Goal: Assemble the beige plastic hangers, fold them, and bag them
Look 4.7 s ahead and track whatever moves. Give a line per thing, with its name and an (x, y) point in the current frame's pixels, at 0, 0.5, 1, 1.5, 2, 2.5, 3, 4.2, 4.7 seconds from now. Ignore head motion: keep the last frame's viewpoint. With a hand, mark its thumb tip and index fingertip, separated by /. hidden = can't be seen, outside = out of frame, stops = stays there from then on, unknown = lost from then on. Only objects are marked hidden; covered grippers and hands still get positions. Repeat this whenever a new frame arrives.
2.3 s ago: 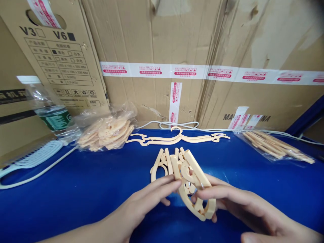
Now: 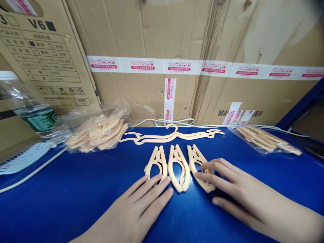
beige folding plastic hanger: (176, 136) (176, 136) (176, 136) (176, 136) (176, 136) (180, 137) (191, 128) (183, 157) (182, 160)
left hand: (160, 238)/(178, 194) outside/(176, 191) outside/(175, 186) outside/(177, 187) (154, 224)/(170, 183) (153, 221)/(172, 186) (152, 213)/(165, 179) (148, 170)/(153, 164) (146, 170)/(150, 167)
right hand: (216, 196)/(193, 173) (213, 199)/(191, 175) (212, 197)/(192, 173) (212, 198)/(191, 172) (210, 153)/(203, 137) (210, 149)/(204, 142) (218, 144)/(220, 148) (230, 167)/(220, 160) (246, 167)/(226, 156)

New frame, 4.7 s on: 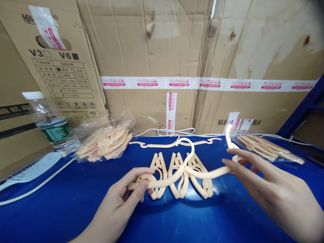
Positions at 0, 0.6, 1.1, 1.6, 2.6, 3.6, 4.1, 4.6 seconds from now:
beige folding plastic hanger: (184, 168) (181, 164) (182, 169) (185, 176) (178, 211) (187, 191) (185, 198) (189, 208)
left hand: (151, 178)/(155, 175) (149, 175)/(152, 173) (152, 179)/(150, 171) (153, 178)/(145, 167) (160, 191)/(145, 202) (167, 238)/(177, 201) (165, 240)/(174, 195) outside/(183, 182)
right hand: (244, 176)/(225, 165) (225, 176)/(218, 163) (223, 175)/(214, 167) (224, 171)/(216, 160) (215, 228)/(197, 205) outside/(201, 196) outside/(198, 197) outside/(197, 196)

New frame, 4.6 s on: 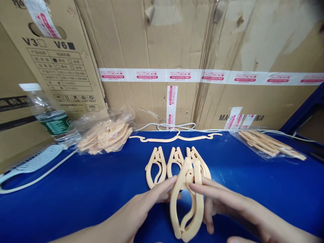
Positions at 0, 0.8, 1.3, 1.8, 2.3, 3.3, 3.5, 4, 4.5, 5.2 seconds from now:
beige folding plastic hanger: (155, 167) (155, 167) (155, 167) (155, 167) (155, 165) stops
beige folding plastic hanger: (200, 161) (200, 161) (200, 161) (200, 161) (197, 169) (196, 164) stops
beige folding plastic hanger: (187, 200) (222, 161) (224, 161) (216, 165) (215, 164) (212, 162) (215, 162) stops
beige folding plastic hanger: (177, 136) (177, 136) (177, 136) (177, 136) (177, 136) (177, 136) (177, 136) (177, 136) (178, 136) (209, 111)
left hand: (175, 235)/(181, 175) (159, 219)/(172, 180) (155, 213)/(173, 184) unknown
right hand: outside/(195, 188) (238, 154)/(224, 153) (219, 155)/(216, 153) (216, 175)/(206, 156) (216, 231)/(196, 179) (211, 192)/(204, 153) (225, 156)/(221, 136) (217, 140)/(207, 135) (204, 140)/(202, 143) (240, 143)/(237, 138)

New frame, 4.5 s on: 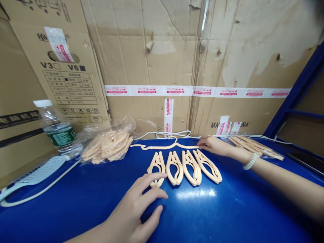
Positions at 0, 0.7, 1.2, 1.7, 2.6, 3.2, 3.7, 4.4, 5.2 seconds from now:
beige folding plastic hanger: (176, 143) (198, 124) (184, 152) (178, 157) (179, 160) (179, 160) (188, 177) (183, 202) (188, 189)
left hand: (155, 204)/(167, 200) (153, 182)/(157, 167) (140, 162)/(139, 152) (156, 173)/(157, 167) (154, 174)/(153, 170) (157, 176)/(153, 171) (161, 177)/(151, 166) (169, 196)/(164, 201) (169, 215)/(177, 189)
right hand: (199, 146)/(197, 149) (226, 147)/(225, 143) (220, 166)/(213, 165) (219, 175)/(208, 170) (226, 174)/(208, 164) (214, 171)/(209, 162) (219, 161)/(224, 159) (215, 221)/(195, 191) (215, 216)/(196, 179)

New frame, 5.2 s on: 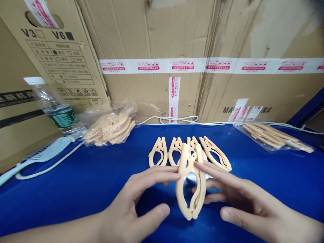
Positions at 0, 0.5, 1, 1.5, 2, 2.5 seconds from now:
beige folding plastic hanger: (194, 146) (194, 146) (194, 146) (194, 146) (194, 146) (202, 153)
beige folding plastic hanger: (191, 182) (190, 174) (195, 184) (239, 153) (236, 153) (244, 154)
left hand: (167, 205)/(177, 178) (169, 200)/(179, 170) (166, 220)/(177, 173) (161, 198)/(161, 159) (157, 193)/(169, 167) (188, 201)/(185, 161)
right hand: (222, 211)/(201, 168) (227, 220)/(203, 169) (231, 220)/(205, 173) (234, 140)/(227, 140) (230, 155)/(224, 139) (211, 209)/(195, 161)

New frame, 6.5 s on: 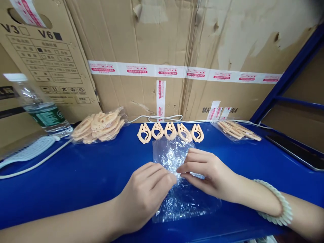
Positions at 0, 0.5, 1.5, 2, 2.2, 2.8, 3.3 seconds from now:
beige folding plastic hanger: (197, 134) (197, 134) (197, 134) (197, 134) (197, 133) (211, 157) hidden
clear plastic bag: (178, 179) (180, 177) (180, 178) (178, 177) (178, 177) (179, 183) (181, 187)
left hand: (169, 182)/(174, 187) (173, 186)/(176, 190) (172, 181)/(176, 184) (170, 177)/(175, 181) (171, 176)/(174, 180) (172, 179)/(173, 181) (173, 180)/(176, 181)
right hand: (184, 174)/(178, 176) (187, 172)/(178, 174) (181, 182)/(181, 185) (204, 133)/(193, 128) (209, 135)/(192, 129) (220, 156)/(210, 150) outside

